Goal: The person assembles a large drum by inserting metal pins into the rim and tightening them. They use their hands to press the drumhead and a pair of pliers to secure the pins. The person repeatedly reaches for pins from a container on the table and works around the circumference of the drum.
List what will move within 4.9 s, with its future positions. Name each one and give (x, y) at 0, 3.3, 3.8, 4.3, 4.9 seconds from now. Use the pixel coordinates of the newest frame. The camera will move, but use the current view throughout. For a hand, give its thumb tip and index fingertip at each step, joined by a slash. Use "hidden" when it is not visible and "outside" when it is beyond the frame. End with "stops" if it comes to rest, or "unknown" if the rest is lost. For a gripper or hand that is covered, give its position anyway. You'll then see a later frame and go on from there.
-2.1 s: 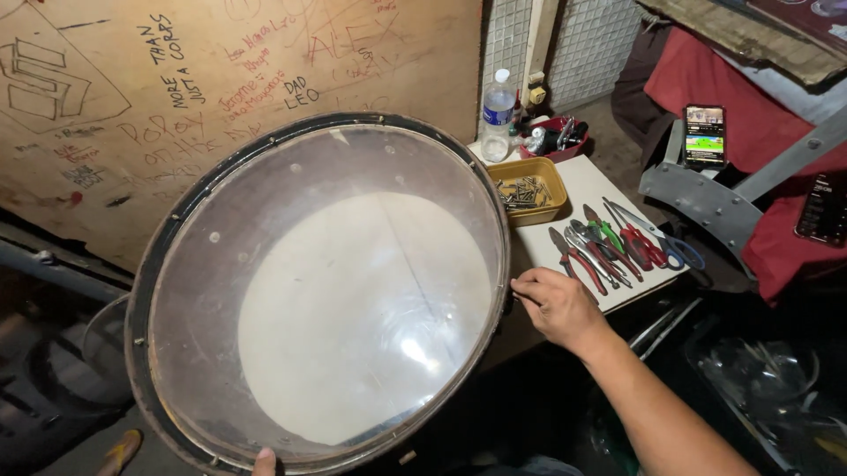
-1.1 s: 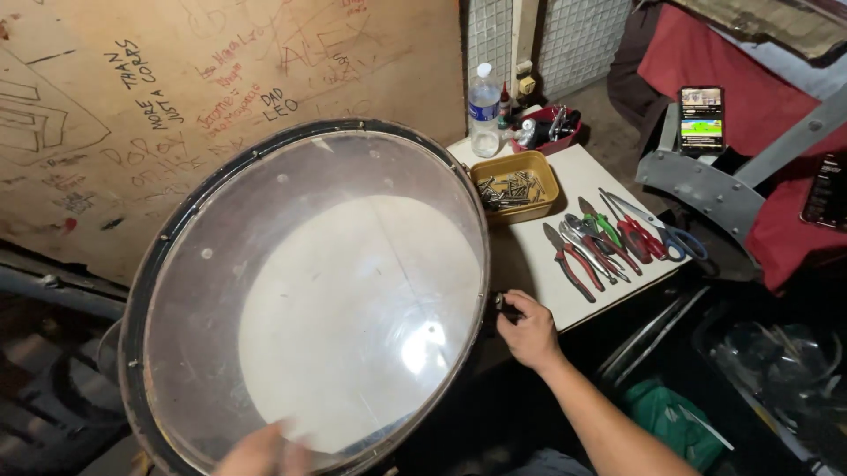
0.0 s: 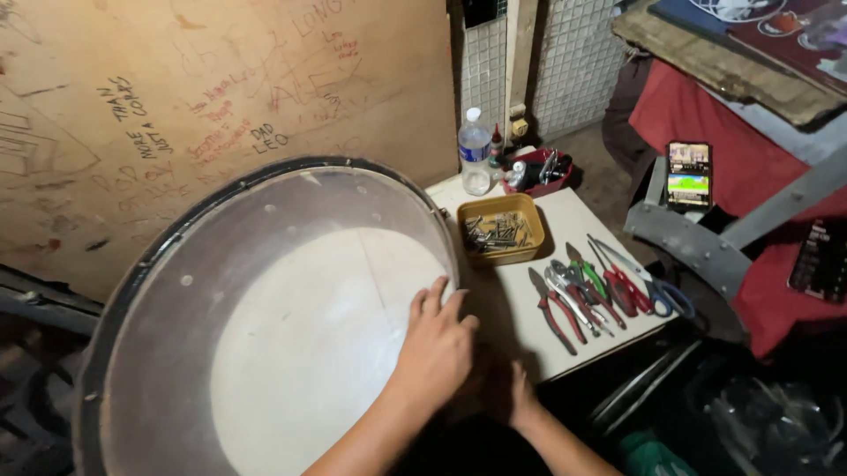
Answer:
small metal pin: hidden hidden (503, 204) (523, 312) (499, 436)
right hand: (488, 390)/(491, 366) (472, 216)/(478, 223) (509, 198)/(506, 199) (537, 301)/(532, 304) (505, 435)/(497, 438)

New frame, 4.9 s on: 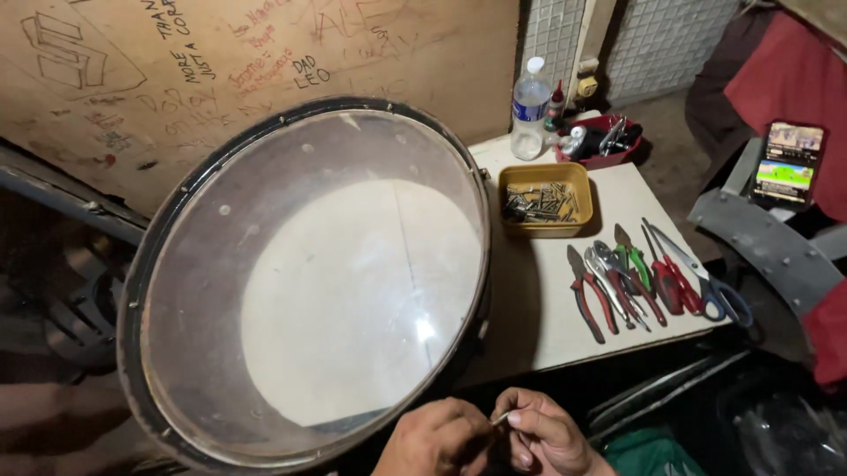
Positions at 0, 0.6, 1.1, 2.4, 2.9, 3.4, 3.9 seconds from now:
left hand: (492, 441)/(491, 430) (469, 342)/(466, 344) (477, 338)/(474, 336) (480, 329)/(480, 329) (488, 334)/(478, 342) (483, 333)/(481, 332) (485, 334)/(483, 330)
right hand: (508, 417)/(499, 419) (486, 335)/(487, 313) (482, 335)/(481, 311) (491, 344)/(482, 325) (494, 341)/(497, 341) (485, 351)/(484, 329) (483, 354)/(483, 328)

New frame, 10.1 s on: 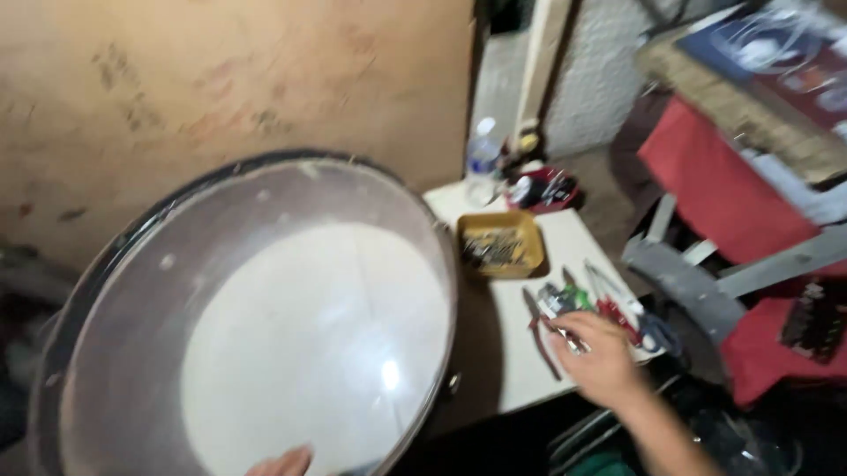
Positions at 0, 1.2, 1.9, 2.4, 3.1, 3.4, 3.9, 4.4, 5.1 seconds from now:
dark metal drum lug: (453, 383) (459, 391) (460, 395) (464, 399) (461, 406) (461, 402) (460, 398) (463, 405) (465, 410)
left hand: outside/(309, 446) outside (445, 391)/(443, 387) (438, 397)/(453, 392) (437, 394)/(447, 394) (440, 392)/(446, 394) (440, 390)/(447, 394) (437, 394)/(450, 393) (435, 408)/(454, 395)
right hand: (551, 337)/(549, 324) (463, 397)/(460, 381) (466, 402)/(456, 392) (470, 408)/(450, 389) (454, 411)/(453, 386) (460, 406)/(453, 382) (466, 407)/(453, 378) (452, 408)/(448, 392) (462, 403)/(455, 386)

